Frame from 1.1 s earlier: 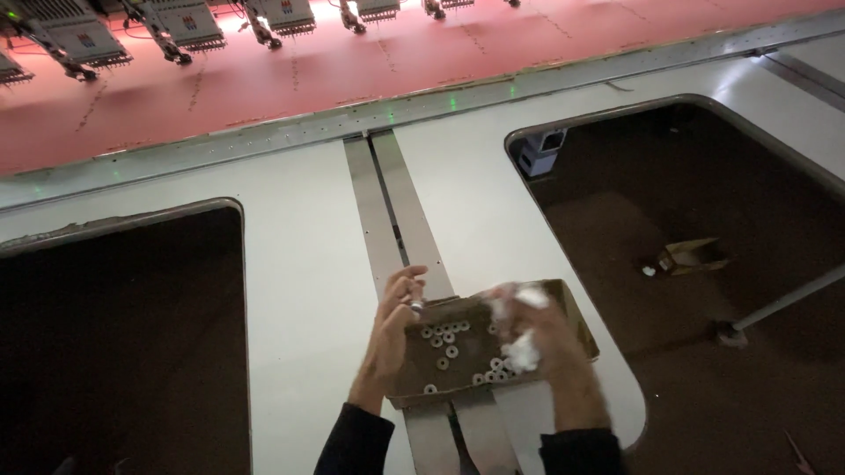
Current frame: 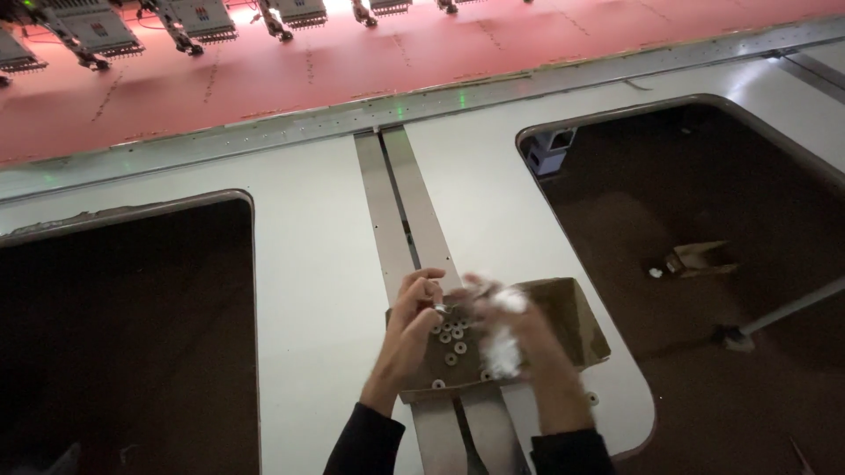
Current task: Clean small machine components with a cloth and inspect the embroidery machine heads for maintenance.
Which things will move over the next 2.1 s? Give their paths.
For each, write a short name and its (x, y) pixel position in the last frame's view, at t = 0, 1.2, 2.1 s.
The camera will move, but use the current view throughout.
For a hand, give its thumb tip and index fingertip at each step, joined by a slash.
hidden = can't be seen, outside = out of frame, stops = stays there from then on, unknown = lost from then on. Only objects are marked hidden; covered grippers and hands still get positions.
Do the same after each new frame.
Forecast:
white cleaning cloth wad: (502, 330) (536, 319) (477, 323)
small metal bobbin: (438, 307) (414, 301) (459, 325)
left hand: (442, 324)/(441, 314) (424, 311)/(422, 303) (480, 365)/(459, 299)
right hand: (474, 308)/(476, 289) (533, 277)/(527, 276) (459, 330)/(464, 313)

